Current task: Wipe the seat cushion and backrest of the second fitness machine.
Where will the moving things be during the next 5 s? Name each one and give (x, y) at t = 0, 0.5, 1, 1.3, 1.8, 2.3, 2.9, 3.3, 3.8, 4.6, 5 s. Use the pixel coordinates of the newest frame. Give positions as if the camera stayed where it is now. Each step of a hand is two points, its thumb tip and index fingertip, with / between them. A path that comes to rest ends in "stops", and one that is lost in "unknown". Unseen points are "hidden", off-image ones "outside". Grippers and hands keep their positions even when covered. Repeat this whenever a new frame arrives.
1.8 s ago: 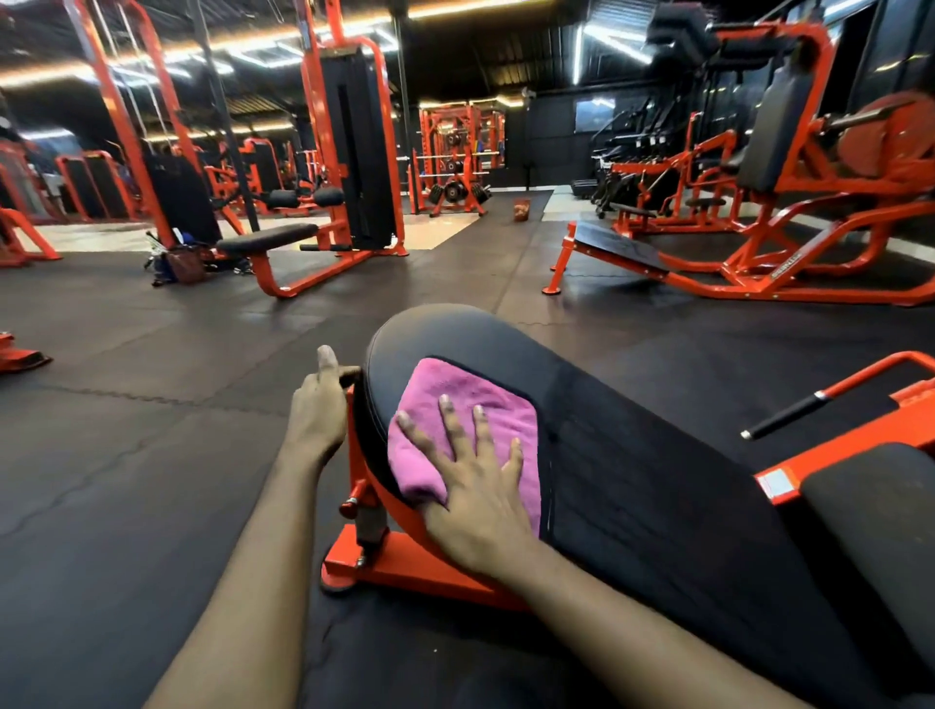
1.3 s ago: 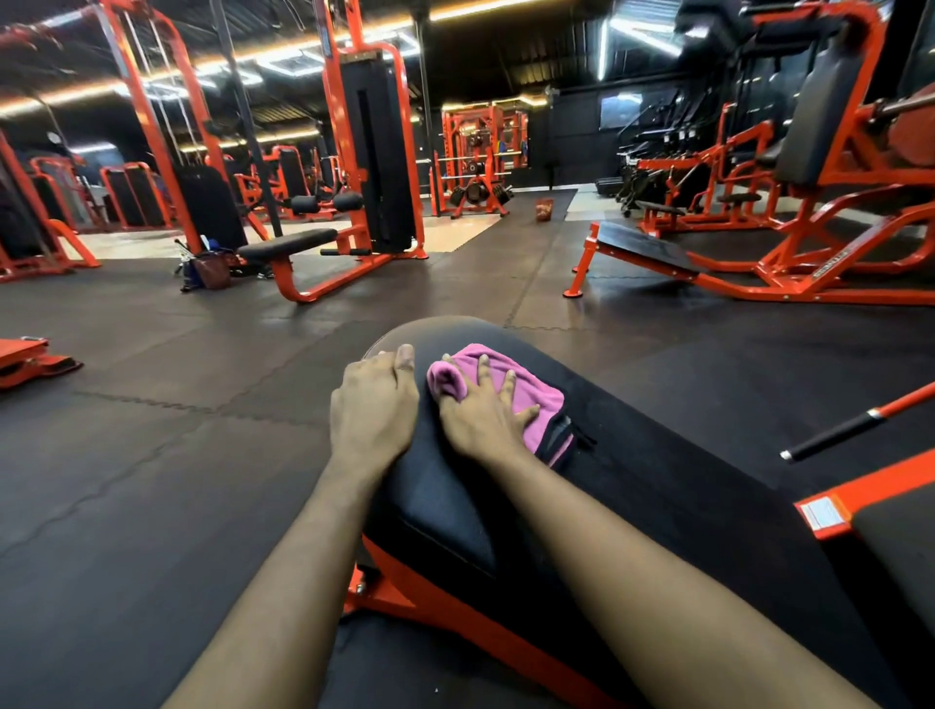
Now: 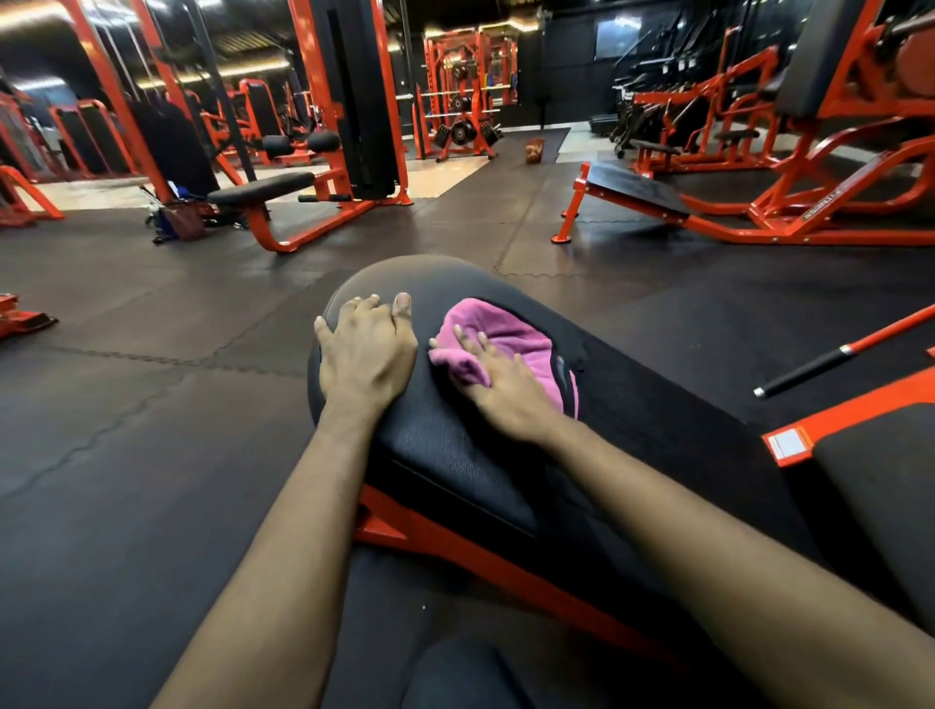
pink cleaning cloth with black trim: (504, 354) (544, 474) (561, 404) (575, 341) (608, 335) (566, 436) (609, 423) (614, 351) (642, 358) (647, 510) (644, 419)
left hand: (400, 302)/(389, 315) (451, 355)/(437, 353) (450, 348)/(435, 355) (455, 352)/(436, 357) (462, 355)/(444, 359) (463, 355)/(452, 356) (494, 387)/(485, 383) (503, 388)/(490, 366) (509, 389)/(492, 380) (526, 416)/(518, 409) (552, 379)/(547, 369)
right hand: (449, 379)/(449, 338) (493, 542)/(493, 451) (501, 399)/(497, 356) (536, 338)/(547, 307) (568, 315)/(574, 329) (504, 455)/(498, 407) (551, 416)/(551, 369) (574, 342)/(584, 318) (599, 337)/(602, 351) (584, 521)/(579, 453) (589, 403)/(592, 370)

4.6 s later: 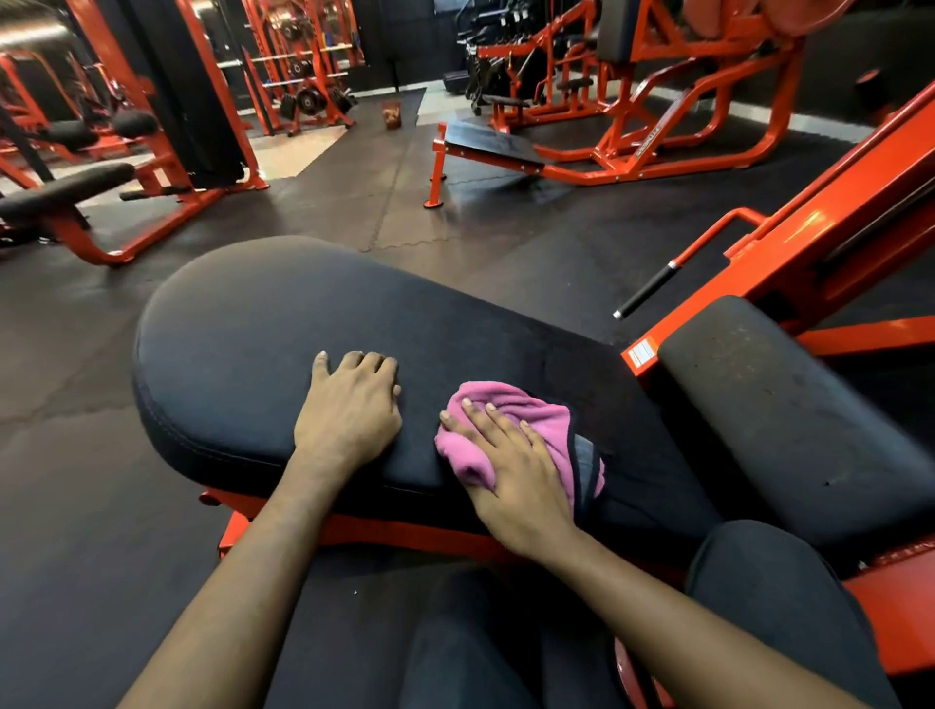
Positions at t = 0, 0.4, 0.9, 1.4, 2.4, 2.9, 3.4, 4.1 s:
pink cleaning cloth with black trim: (514, 439) (511, 360) (541, 323) (563, 327) (682, 508) (603, 435) (589, 353) (622, 347)
left hand: (392, 382)/(386, 377) (417, 341)/(414, 333) (468, 299)/(465, 297) (459, 302)/(458, 297) (496, 405)/(498, 388) (496, 354)/(494, 355) (518, 318)/(516, 318) (516, 312)/(516, 309)
right hand: (462, 464)/(448, 404) (460, 356)/(458, 324) (502, 312)/(507, 294) (517, 321)/(523, 306) (641, 511)/(652, 462) (538, 407)/(542, 381) (539, 329)/(541, 318) (595, 323)/(594, 341)

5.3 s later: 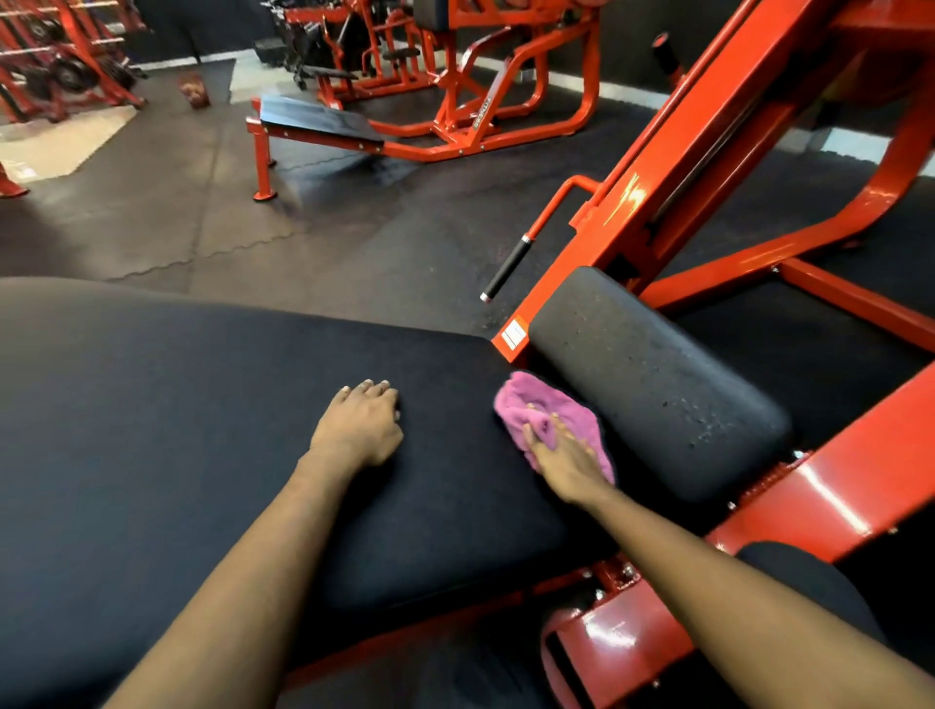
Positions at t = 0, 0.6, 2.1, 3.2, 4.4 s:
pink cleaning cloth with black trim: (552, 425) (559, 483) (566, 490) (487, 341) (384, 495)
left hand: (390, 407)/(391, 395) (411, 451)/(417, 426) (464, 409)/(461, 412) (396, 333)/(394, 325) (202, 497)/(220, 475)
right hand: (524, 426)/(530, 408) (543, 503)/(548, 466) (502, 477)/(539, 442) (461, 334)/(465, 336) (354, 530)/(347, 458)

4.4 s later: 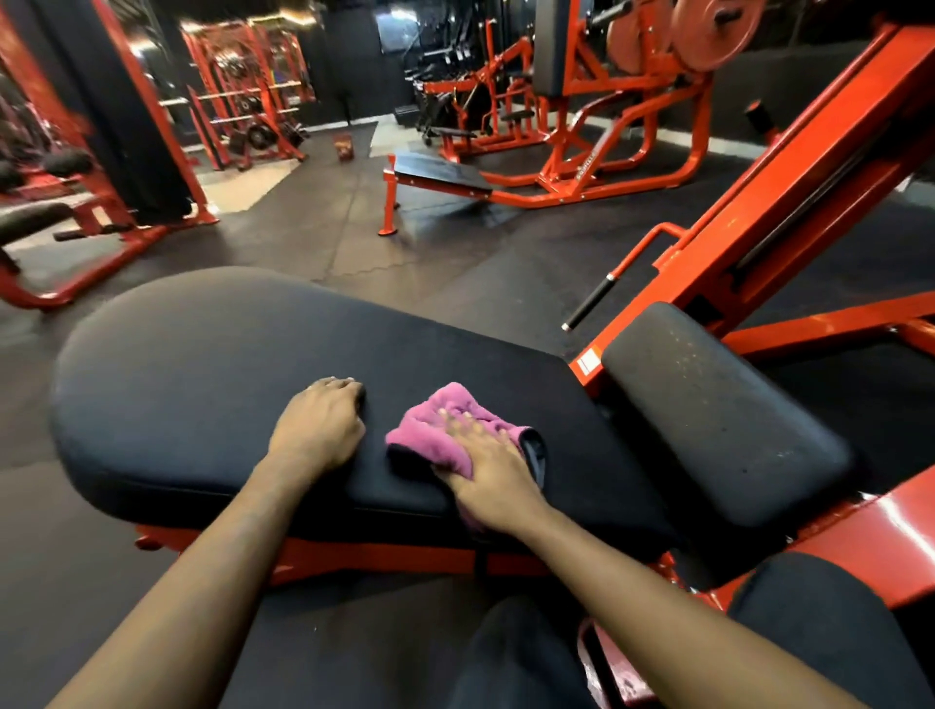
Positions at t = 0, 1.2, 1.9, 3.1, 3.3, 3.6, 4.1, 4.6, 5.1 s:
pink cleaning cloth with black trim: (460, 440) (471, 334) (522, 400) (288, 419) (308, 331) (347, 253) (204, 389) (185, 287) (345, 304)
left hand: (342, 414)/(352, 406) (314, 322)/(322, 310) (233, 394)/(244, 364) (96, 380)/(112, 369) (88, 389)/(111, 368) (74, 394)/(103, 360) (14, 408)/(50, 390) (52, 418)/(49, 384) (92, 433)/(90, 401)
right hand: (436, 459)/(438, 409) (435, 325)/(445, 333) (467, 395)/(472, 380) (291, 459)/(228, 402) (323, 343)/(311, 301) (313, 248)/(318, 242) (229, 460)/(136, 425) (141, 315)/(123, 285) (307, 315)/(308, 305)

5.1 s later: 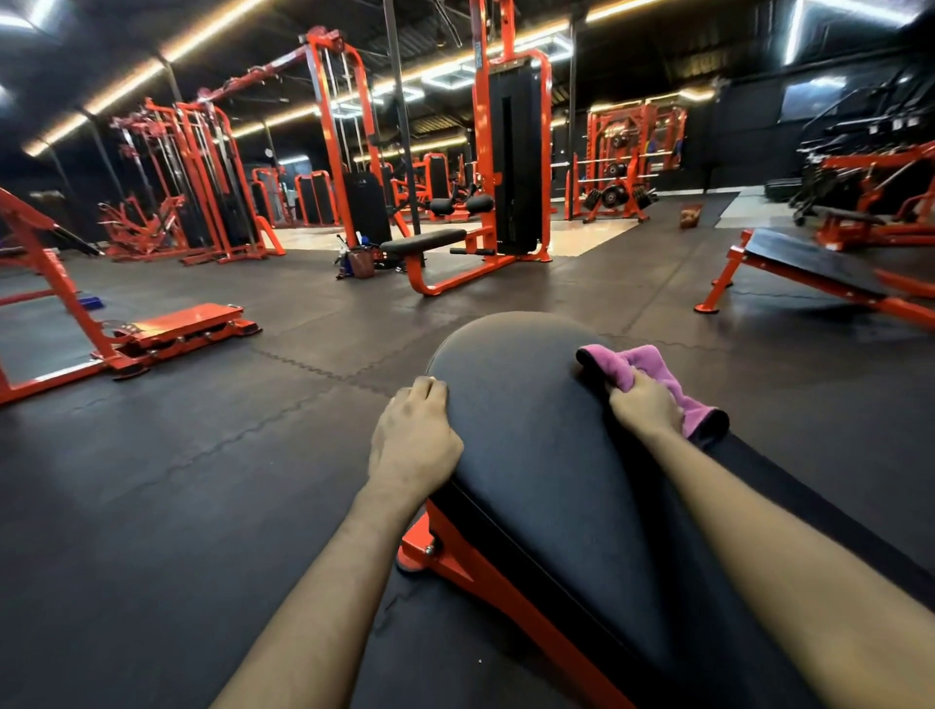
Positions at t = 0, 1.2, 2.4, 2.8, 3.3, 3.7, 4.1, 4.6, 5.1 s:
pink cleaning cloth with black trim: (650, 386) outside outside outside (918, 551) (807, 470) (808, 473) (730, 414) (589, 320)
left hand: (435, 417)/(441, 391) (750, 615)/(755, 595) (894, 560)/(881, 545) (870, 528)/(854, 521) (782, 462)/(760, 464) (726, 424)/(712, 421) (673, 389)/(663, 378) (578, 347)/(573, 334) (478, 325)/(484, 317)
right hand: (610, 383)/(613, 373) outside outside outside (875, 533)/(895, 556) (777, 459)/(783, 470) (766, 448)/(775, 463) (694, 393)/(710, 411) (559, 310)/(568, 315)

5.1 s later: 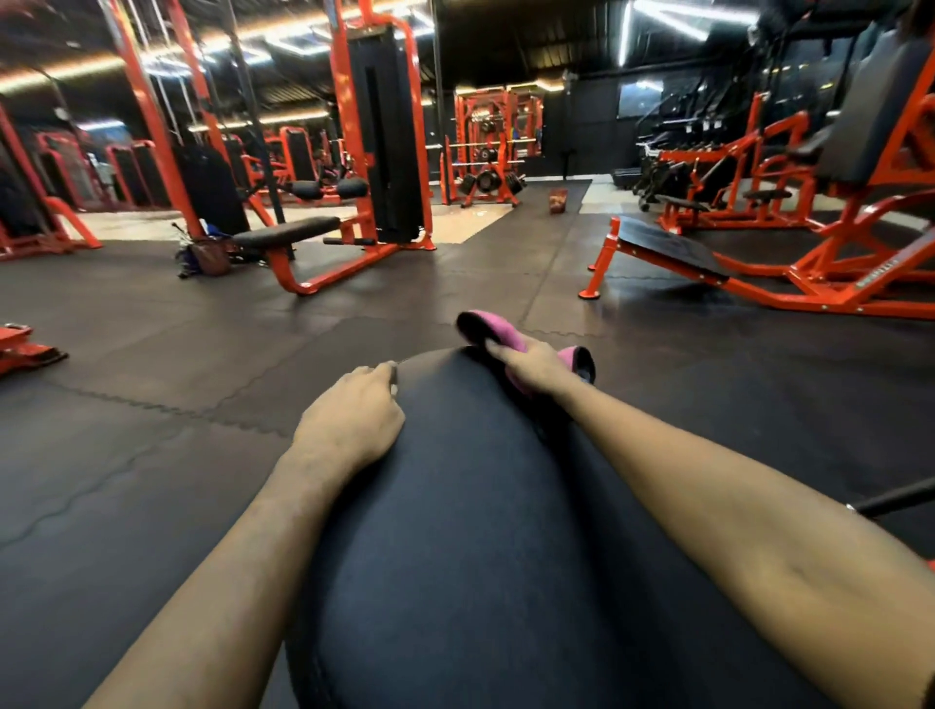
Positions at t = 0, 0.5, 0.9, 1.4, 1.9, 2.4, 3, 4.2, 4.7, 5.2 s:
pink cleaning cloth with black trim: (523, 351) (458, 333) (443, 336) (379, 379) (324, 559) (362, 597) outside outside outside outside
left hand: (384, 386)/(390, 368) (376, 397)/(371, 398) (372, 403)/(368, 390) (192, 441)/(227, 432) (199, 457)/(235, 470) (274, 431)/(305, 434) (382, 481)/(411, 457) outside outside (916, 692)/(901, 657)
right hand: (487, 343)/(494, 344) (423, 337)/(445, 339) (404, 347)/(428, 340) (325, 413)/(341, 410) (251, 708)/(267, 627) (273, 698)/(269, 586) outside outside outside outside

